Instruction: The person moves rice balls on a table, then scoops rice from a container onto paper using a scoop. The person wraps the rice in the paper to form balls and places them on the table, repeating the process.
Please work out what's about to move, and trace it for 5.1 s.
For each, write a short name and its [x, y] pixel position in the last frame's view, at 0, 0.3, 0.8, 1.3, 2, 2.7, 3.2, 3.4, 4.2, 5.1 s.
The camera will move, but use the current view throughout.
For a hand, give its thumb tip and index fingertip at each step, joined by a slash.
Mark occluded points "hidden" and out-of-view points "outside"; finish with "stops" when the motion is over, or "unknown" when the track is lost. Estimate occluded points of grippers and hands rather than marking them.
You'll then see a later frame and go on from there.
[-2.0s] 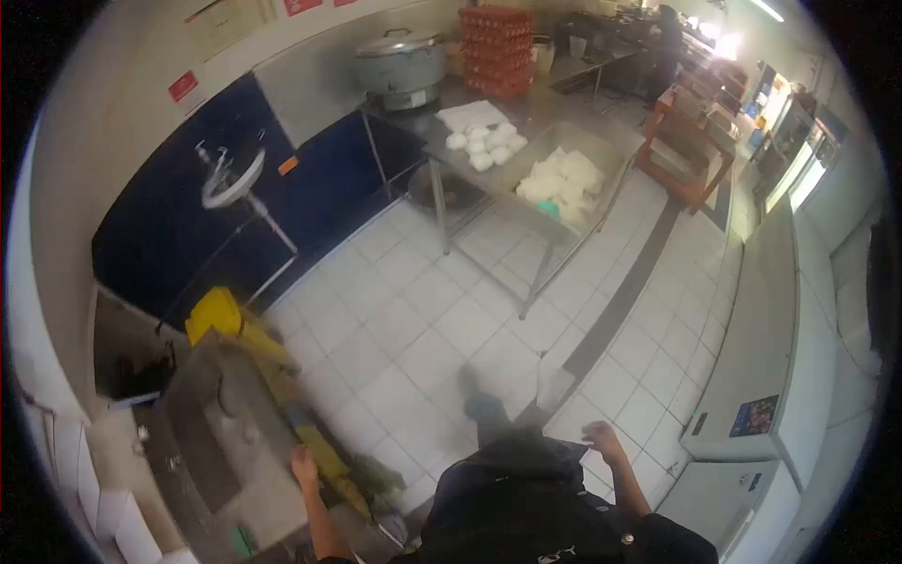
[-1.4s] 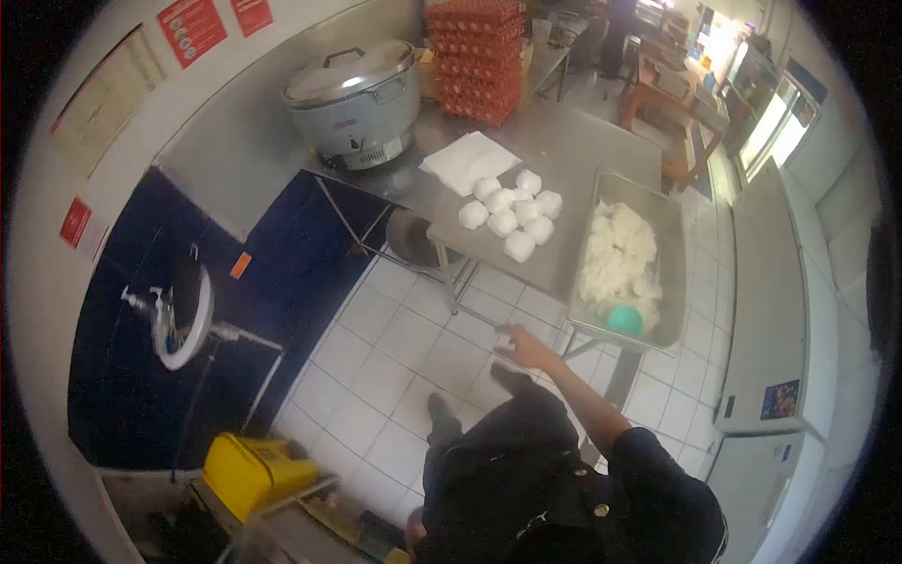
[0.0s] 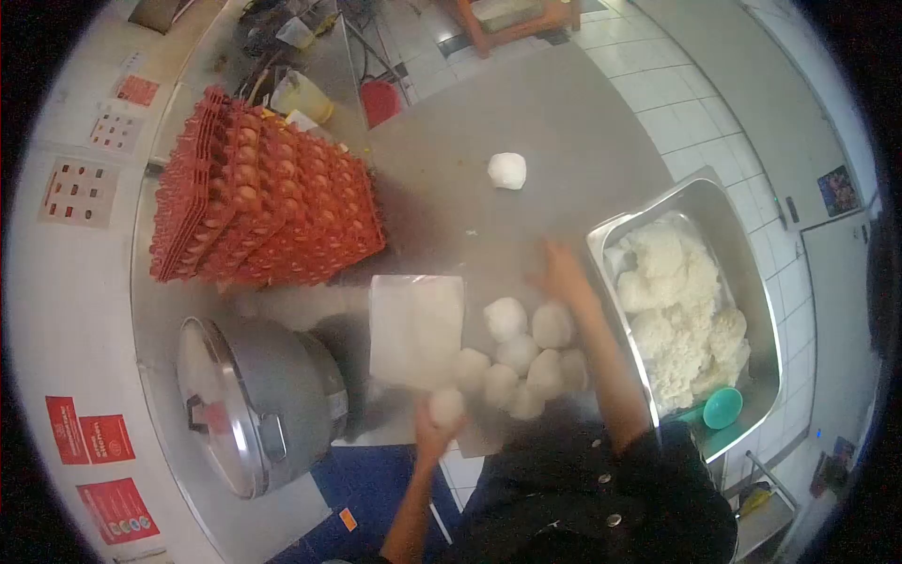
paper-wrapped rice ball: [447, 407] [479, 222] [483, 204] stops
paper-wrapped rice ball: [551, 324] [545, 314] [547, 180] stops
paper-wrapped rice ball: [505, 317] [505, 317] [508, 311] [447, 207] stops
paper-wrapped rice ball: [517, 352] [517, 352] [517, 352] [517, 352] [517, 352] [488, 246] stops
paper-wrapped rice ball: [471, 371] [471, 371] [471, 371] [471, 371] [435, 299] [414, 206] stops
paper-wrapped rice ball: [500, 385] [500, 385] [500, 385] [500, 385] [500, 385] [502, 381] [441, 263] [444, 238] [451, 212] [451, 212]
paper-wrapped rice ball: [547, 374] [547, 374] [541, 363] [539, 297] [520, 214] stops
paper-wrapped rice ball: [572, 371] [572, 371] [572, 371] [572, 371] [563, 337] [562, 199] stops
paper-wrapped rice ball: [526, 402] [526, 402] [526, 402] [526, 402] [526, 402] [526, 402] [522, 395] [542, 335] [537, 233] [537, 233]
stack of white wrapping papers: [416, 331] [416, 331] [416, 331] [416, 331] [416, 331] [416, 331] [416, 331] [416, 331] [416, 331] [528, 365]
left hand: [462, 417]/[436, 396] [492, 239]/[465, 207] [514, 324]/[508, 293] [459, 217]/[437, 194] [442, 321]/[433, 279] [502, 399]/[508, 361] [455, 282]/[436, 245] [459, 255]/[436, 215] [374, 345]/[368, 340] [488, 403]/[482, 397]
right hand: [527, 280]/[539, 240] [539, 333]/[550, 291] [536, 377]/[539, 331] [529, 317]/[545, 271] [556, 358]/[580, 321] [486, 269]/[507, 245] [514, 418]/[514, 383] [524, 356]/[537, 318] [452, 354]/[473, 332] [583, 382]/[593, 370]

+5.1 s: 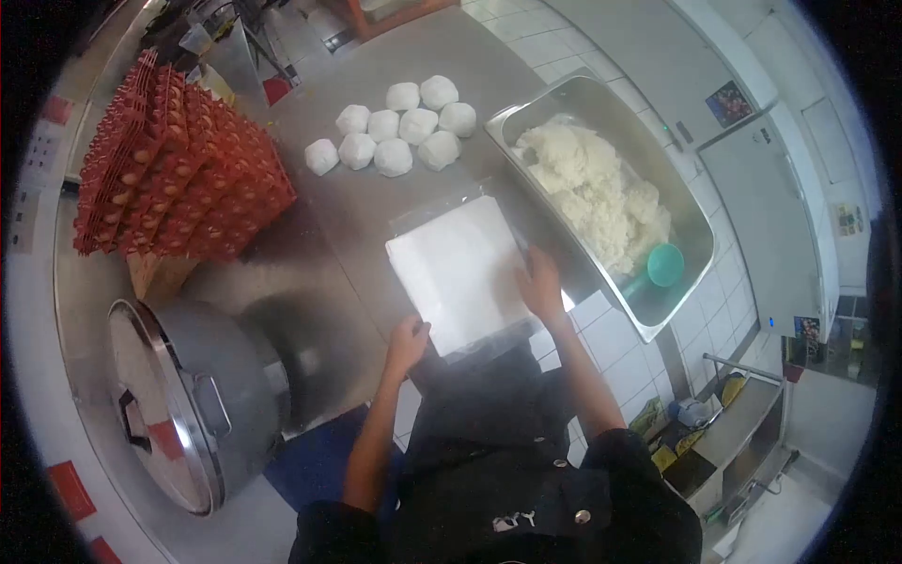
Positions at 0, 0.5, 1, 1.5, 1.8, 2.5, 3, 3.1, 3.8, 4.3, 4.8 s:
white paper sheet with rice portion: hidden hidden hidden hidden hidden [459, 285] [466, 292] [467, 297] [468, 267] stops
left hand: [430, 327]/[423, 326] [557, 285]/[547, 269] [507, 332]/[483, 310] [473, 346]/[455, 326] [448, 363]/[431, 347] [487, 236]/[465, 220] [468, 245]/[456, 233] [454, 244]/[445, 232] [488, 280]/[473, 247] [490, 283]/[464, 218] [490, 286]/[464, 215]
right hand: [519, 268]/[525, 254] [627, 281]/[651, 267] [634, 267]/[656, 251] [591, 310]/[593, 307] [632, 280]/[641, 276] [686, 273]/[702, 282] [506, 343]/[488, 331] [500, 336]/[488, 323] [492, 225]/[501, 215] [485, 192]/[487, 171] [441, 172]/[439, 139]

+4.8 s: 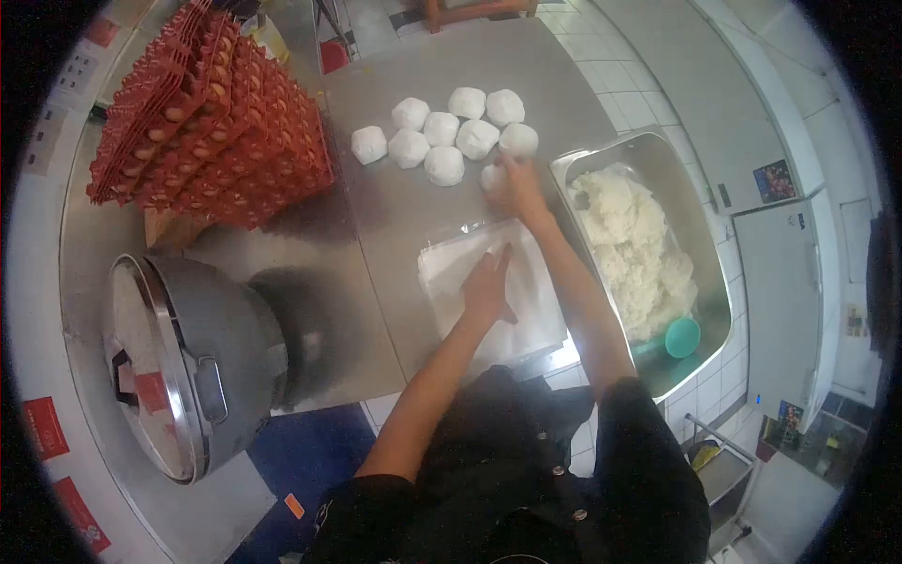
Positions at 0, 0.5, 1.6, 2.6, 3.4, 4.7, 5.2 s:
paper-wrapped rice ball: [496, 179] [526, 225] stops
green plastic scoop: [678, 338] [678, 338] [676, 338] [692, 293] [645, 304] [632, 322] [620, 329]
left hand: [513, 323]/[504, 247] [513, 314]/[501, 242] [505, 316]/[500, 306] [611, 330]/[599, 311] [622, 341]/[615, 326] stops
right hand: [492, 197]/[499, 162] [518, 246]/[542, 227] [642, 359]/[650, 342] [691, 329]/[709, 308] [667, 324]/[670, 313] [644, 341]/[639, 331] [627, 359]/[625, 350]

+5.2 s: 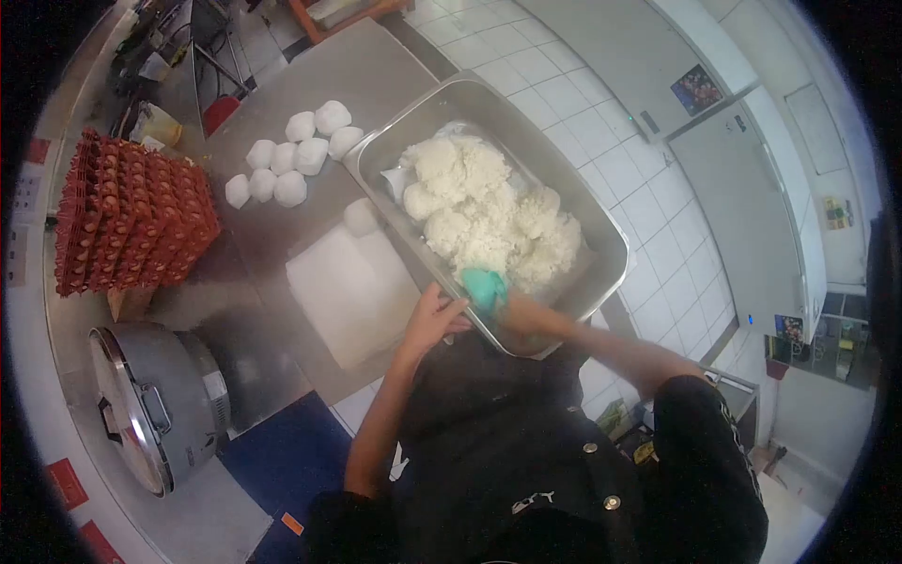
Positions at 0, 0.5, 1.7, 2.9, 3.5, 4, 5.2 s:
green plastic scoop: [485, 289] [508, 286] [373, 296] [364, 290] [491, 201] [495, 211] [495, 211]
left hand: [465, 299]/[457, 288] [457, 301]/[451, 288] [320, 331]/[320, 322] [347, 355]/[338, 339] [351, 363]/[347, 351] [339, 364]/[335, 361] [378, 359]/[357, 325]
right hand: [503, 320]/[505, 310] [527, 299]/[535, 313] [372, 322]/[372, 312] [362, 309]/[373, 299] [451, 259]/[459, 233] [386, 343]/[375, 338] [357, 254]/[336, 230]

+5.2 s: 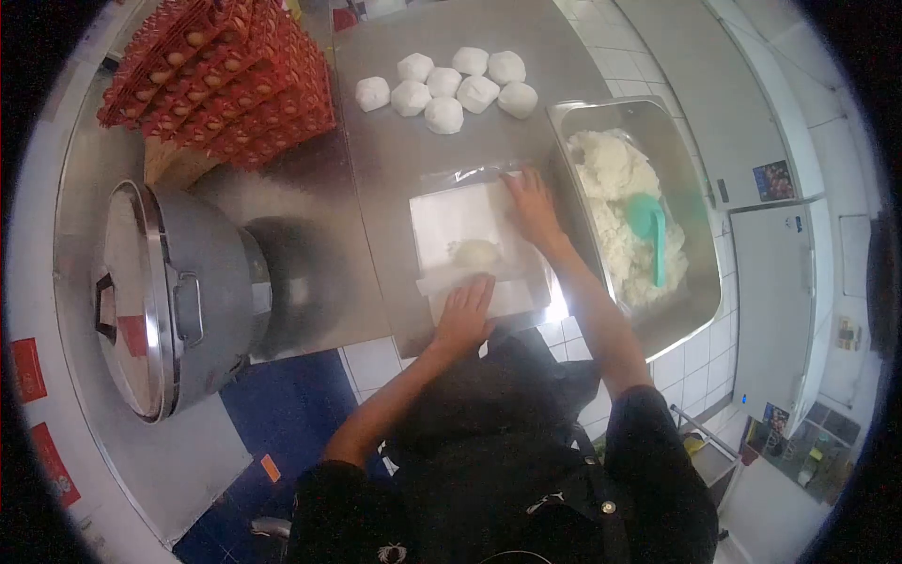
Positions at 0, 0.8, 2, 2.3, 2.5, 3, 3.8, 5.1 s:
paper-wrapped rice ball: [519, 180] [502, 127] stops
left hand: [494, 322]/[490, 280] [500, 318]/[490, 275] [499, 319]/[487, 286] [498, 317]/[489, 281] [499, 321]/[489, 285] [476, 301]/[464, 270] [460, 280]/[460, 274] [453, 258]/[450, 251]
right hand: [514, 208]/[509, 176] [480, 213]/[479, 194] [475, 276]/[472, 238] [480, 261]/[468, 234] [494, 282]/[475, 256] [495, 297]/[485, 257] [512, 263]/[505, 254] [508, 245]/[509, 244]

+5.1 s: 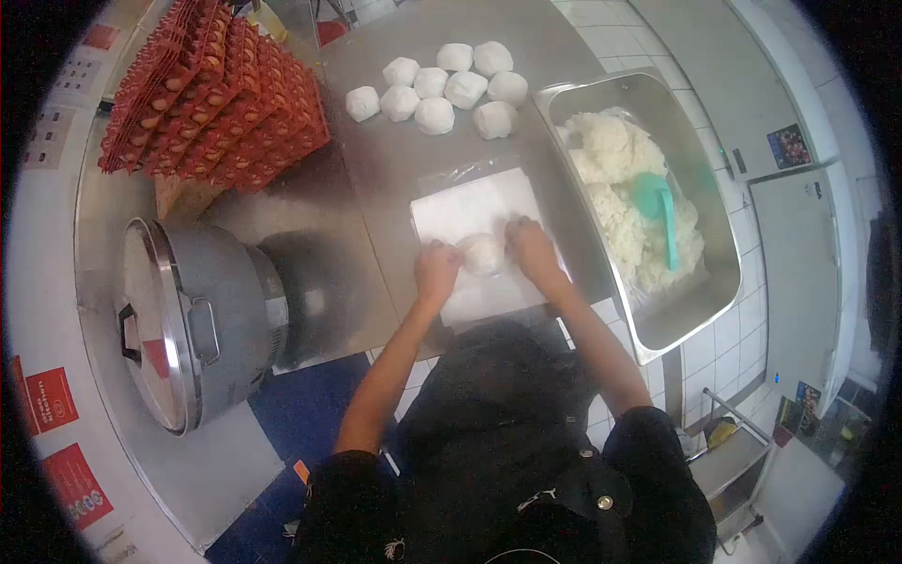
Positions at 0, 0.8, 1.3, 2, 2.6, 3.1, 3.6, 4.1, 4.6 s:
green plastic scoop: [655, 203] [655, 203] [655, 203] [655, 203] [655, 203] [655, 198] [636, 248] [617, 250] [643, 238]
white paper sheet with rice portion: [481, 252] [477, 256] [493, 223] [468, 144] [525, 180] stops
left hand: [457, 258]/[454, 252] [454, 236]/[473, 244] [499, 235]/[474, 206] [471, 145]/[451, 140] [524, 185]/[501, 166] [516, 234]/[506, 211] [617, 273]/[581, 232] [612, 273]/[571, 230] [612, 282]/[574, 239]
right hand: [511, 240]/[512, 239] [474, 275]/[491, 245] [497, 224]/[513, 222] [494, 269]/[503, 233] [489, 269]/[497, 228] [670, 225]/[684, 213] [656, 268]/[663, 255] [638, 261]/[640, 254] [652, 255]/[644, 255]

